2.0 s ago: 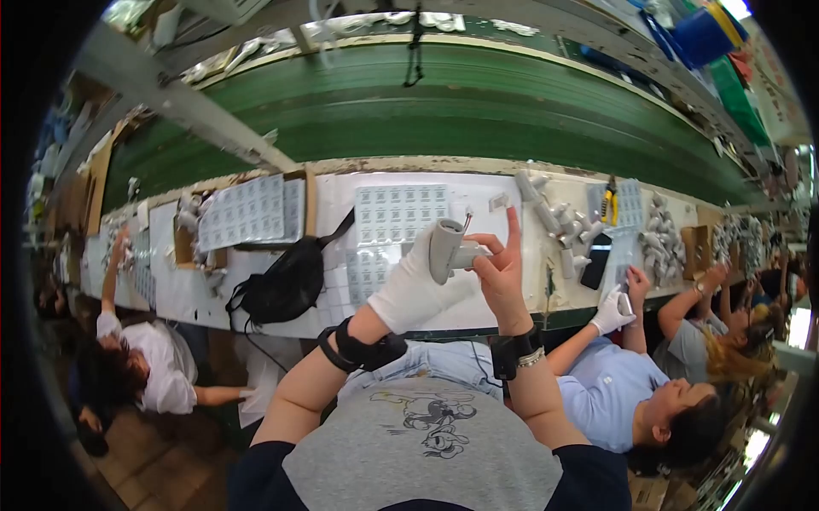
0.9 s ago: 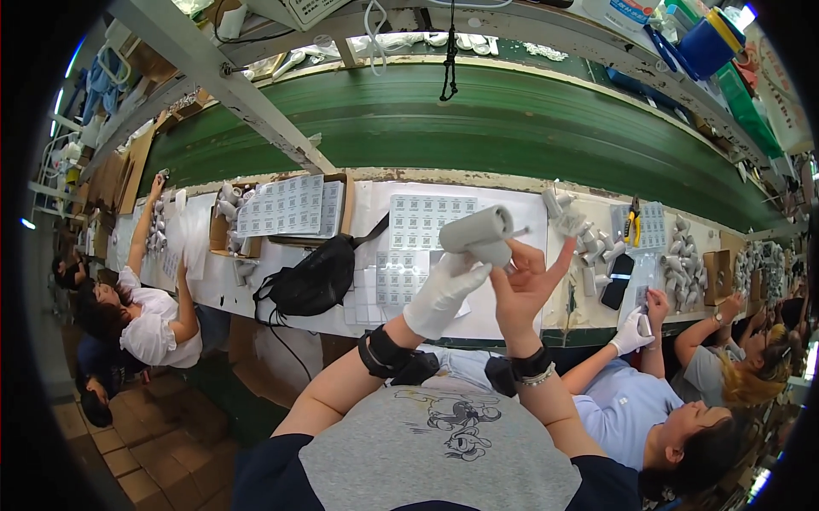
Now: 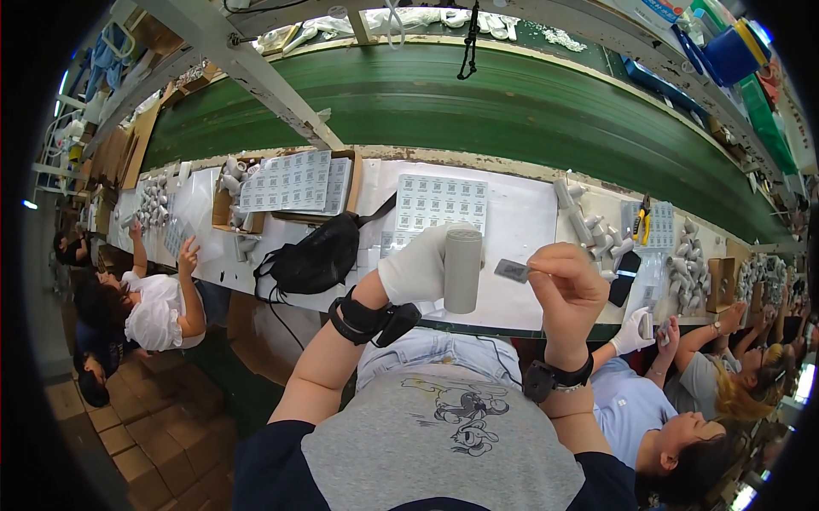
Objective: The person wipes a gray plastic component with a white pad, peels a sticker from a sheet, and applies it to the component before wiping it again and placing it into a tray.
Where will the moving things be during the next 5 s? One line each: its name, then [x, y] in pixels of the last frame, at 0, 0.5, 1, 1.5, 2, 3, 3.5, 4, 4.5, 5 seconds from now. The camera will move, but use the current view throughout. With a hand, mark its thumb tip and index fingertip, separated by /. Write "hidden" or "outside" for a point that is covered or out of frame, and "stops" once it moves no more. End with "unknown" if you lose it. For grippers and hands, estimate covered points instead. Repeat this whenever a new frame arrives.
gray plastic component: [462, 270] [460, 273] [461, 277] [460, 280] [460, 283] [465, 251] [473, 250] [480, 269] [424, 242] [432, 250]
QR code sticker: [512, 271] [472, 283] [469, 280] [468, 279] [469, 283] [473, 250] [482, 241] hidden hidden hidden
left hand: [469, 283]/[477, 260] [474, 294]/[480, 263] [469, 295]/[478, 265] [469, 298]/[477, 270] [468, 301]/[477, 271] [471, 254]/[474, 228] [473, 263]/[469, 243] [472, 289]/[470, 259] [435, 266]/[429, 244] [438, 275]/[431, 250]
right hand: [528, 275]/[533, 265] [491, 273]/[499, 241] [487, 273]/[518, 257] [485, 272]/[517, 259] [486, 276]/[518, 263] [457, 288]/[484, 216] [457, 305]/[487, 216] [478, 322]/[486, 216] [487, 256]/[494, 241] [462, 248]/[461, 236]

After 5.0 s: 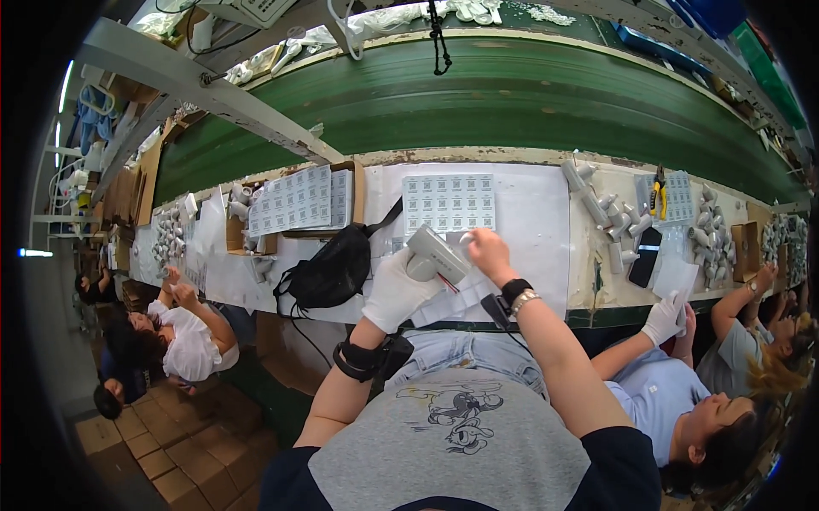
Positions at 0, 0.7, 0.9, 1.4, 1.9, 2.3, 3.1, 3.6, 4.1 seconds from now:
gray plastic component: [435, 254] [459, 253] [457, 254] [466, 268] [467, 272] [468, 271] [482, 264] [455, 291] [456, 277]
white wiping pad: [468, 241] [470, 242] [470, 239] [473, 248] [478, 257] [489, 246] [517, 217] [499, 239] [487, 231]
left hand: [443, 279]/[434, 254] [466, 279]/[463, 251] [462, 280]/[461, 254] [467, 291]/[465, 263] [468, 296]/[466, 270] [465, 296]/[469, 275] [472, 281]/[472, 261] [452, 252]/[442, 253] [451, 250]/[450, 241]
right hand: [474, 244]/[472, 232] [484, 246]/[488, 228] [483, 246]/[486, 224] [477, 262]/[467, 237] [476, 267]/[470, 252] [480, 258]/[475, 247] [533, 214]/[517, 228] [525, 246]/[506, 254] [516, 250]/[500, 248]

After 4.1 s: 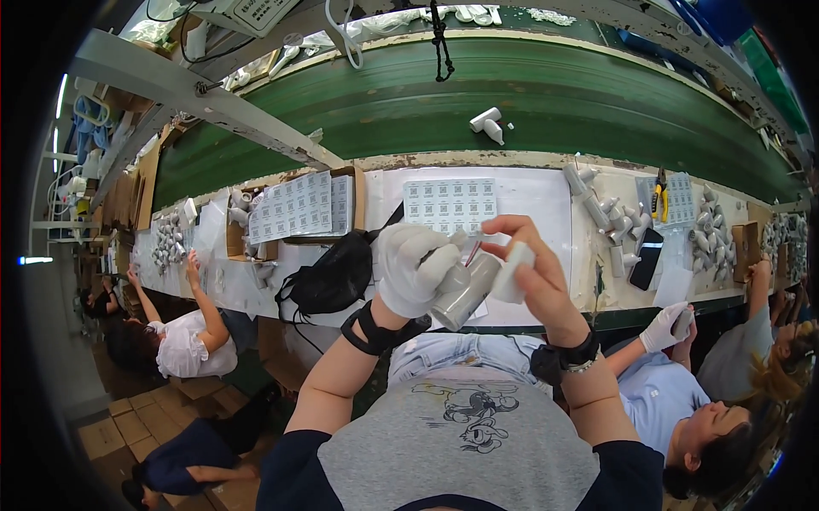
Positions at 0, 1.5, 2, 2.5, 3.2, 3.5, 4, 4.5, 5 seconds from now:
gray plastic component: [463, 289] [464, 240] [458, 261] [451, 252] [481, 254] [477, 252] [472, 253] [478, 259] [461, 242]
white wiping pad: [512, 273] [518, 242] [474, 255] [472, 257] [508, 228] [537, 231] [506, 259] [522, 264] [502, 261]
left hand: [458, 260]/[458, 254] [478, 260]/[467, 225] [476, 281]/[469, 251] [464, 269]/[455, 247] [490, 273]/[474, 249] [485, 269]/[471, 243] [476, 262]/[473, 234] [498, 299]/[479, 217] [471, 258]/[456, 199]
right hand: [524, 263]/[507, 260] [508, 239]/[517, 231] [459, 258]/[477, 252] [465, 248]/[469, 235] [519, 204]/[510, 186] [550, 212]/[537, 195] [490, 260]/[506, 245] [506, 266]/[527, 236] [482, 262]/[504, 241]

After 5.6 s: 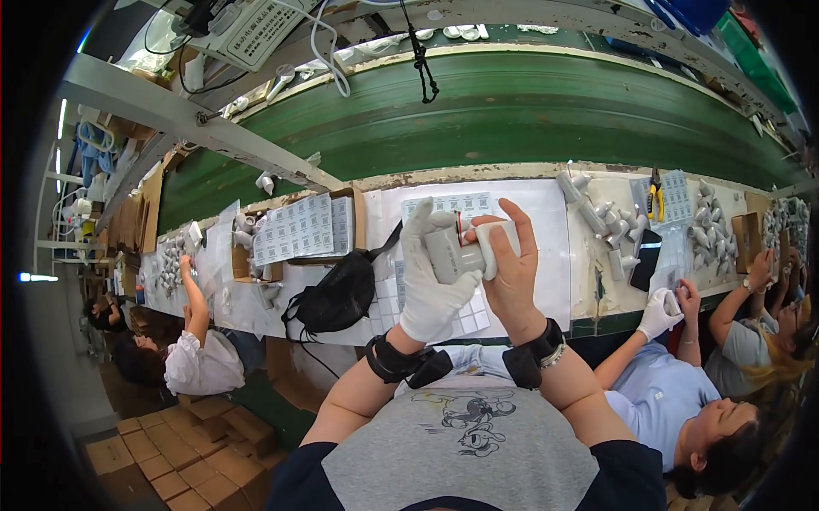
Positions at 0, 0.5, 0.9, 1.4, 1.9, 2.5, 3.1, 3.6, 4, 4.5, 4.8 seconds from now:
gray plastic component: [452, 253] [456, 247] [458, 252] [448, 250] [450, 250] [443, 247] [443, 247] [437, 247] [431, 254] [442, 248] [441, 247]
white wiping pad: [496, 248] [505, 243] [534, 243] [503, 254] [505, 256] [506, 235] [485, 261] [490, 233] [474, 255] [501, 228] [529, 233]
left hand: [474, 270]/[429, 204] [468, 260]/[439, 196] [453, 251]/[438, 195] [452, 252]/[422, 192] [464, 257]/[413, 190] [449, 252]/[418, 182] [432, 240]/[421, 190] [451, 246]/[418, 193] [430, 236]/[414, 192] [440, 239]/[422, 191] [426, 235]/[427, 193]
right hand: [497, 229]/[499, 204] [492, 235]/[494, 220] [548, 215]/[533, 197] [493, 239]/[482, 233] [496, 239]/[477, 238] [507, 212]/[483, 222] [473, 267]/[484, 250] [464, 246]/[468, 221] [456, 258]/[459, 238] [484, 226]/[476, 219] [513, 227]/[512, 221]

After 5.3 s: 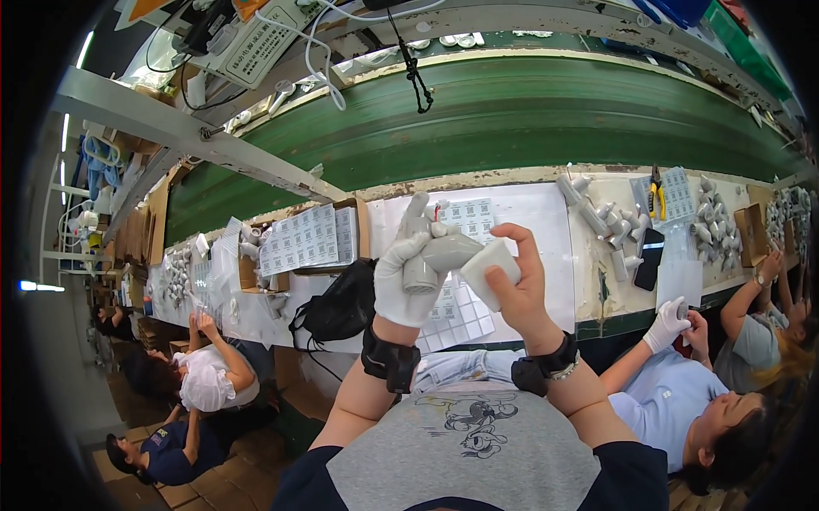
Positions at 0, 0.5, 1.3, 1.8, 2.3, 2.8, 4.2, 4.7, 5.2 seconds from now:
gray plastic component: [438, 254] [451, 266] [445, 259] [436, 254] [431, 258] [424, 250] [452, 250] [432, 264] [445, 280]
white wiping pad: [490, 271] [498, 277] [485, 276] [489, 256] [499, 266] [504, 282] [461, 293] [472, 272] [483, 271]
left hand: [419, 242]/[426, 200] [445, 265]/[425, 202] [425, 248]/[421, 207] [416, 237]/[416, 220] [408, 233]/[420, 224] [397, 228]/[420, 212] [420, 245]/[415, 221] [399, 219]/[403, 219] [413, 232]/[414, 246]
right hand: [486, 268]/[495, 229] [496, 269]/[474, 243] [474, 267]/[467, 239] [499, 236]/[476, 235] [503, 249]/[493, 251] [490, 290]/[502, 280] [457, 282]/[443, 253] [453, 276]/[451, 235] [467, 269]/[470, 247]

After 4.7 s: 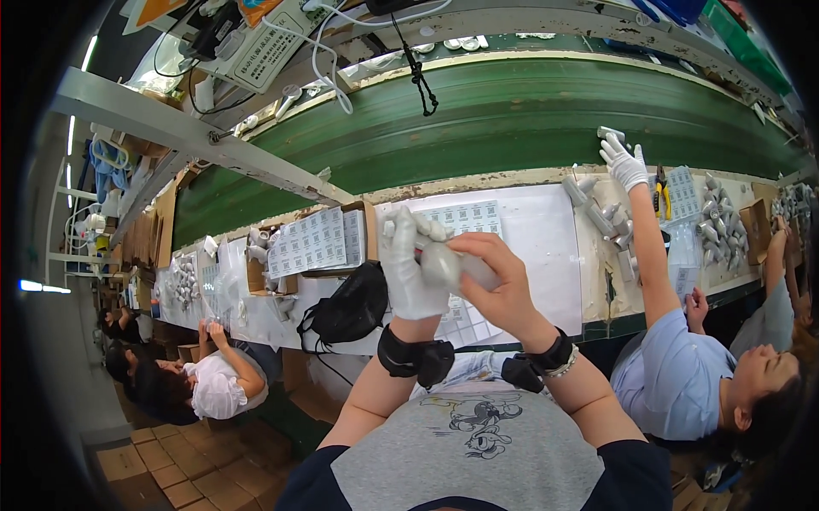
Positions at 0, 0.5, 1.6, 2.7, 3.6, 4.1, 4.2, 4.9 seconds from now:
gray plastic component: [439, 264] [451, 280] [482, 283] [453, 274] [447, 275] [474, 284] [482, 287] [444, 262]
white wiping pad: [479, 272] [489, 271] [511, 245] [493, 270] [486, 268] [495, 252] [503, 241] [525, 262]
left hand: [406, 220]/[409, 221] [420, 232]/[421, 246] [451, 236]/[451, 254] [413, 224]/[425, 241] [409, 222]/[413, 235] [444, 238]/[444, 250] [452, 240]/[455, 254] [414, 212]/[421, 229]
right hand: [460, 276]/[458, 236] [473, 269]/[477, 247] [503, 238]/[486, 222] [476, 266]/[472, 248] [467, 264]/[456, 240] [478, 245]/[464, 223] [487, 234]/[473, 214] [525, 249]/[513, 249]

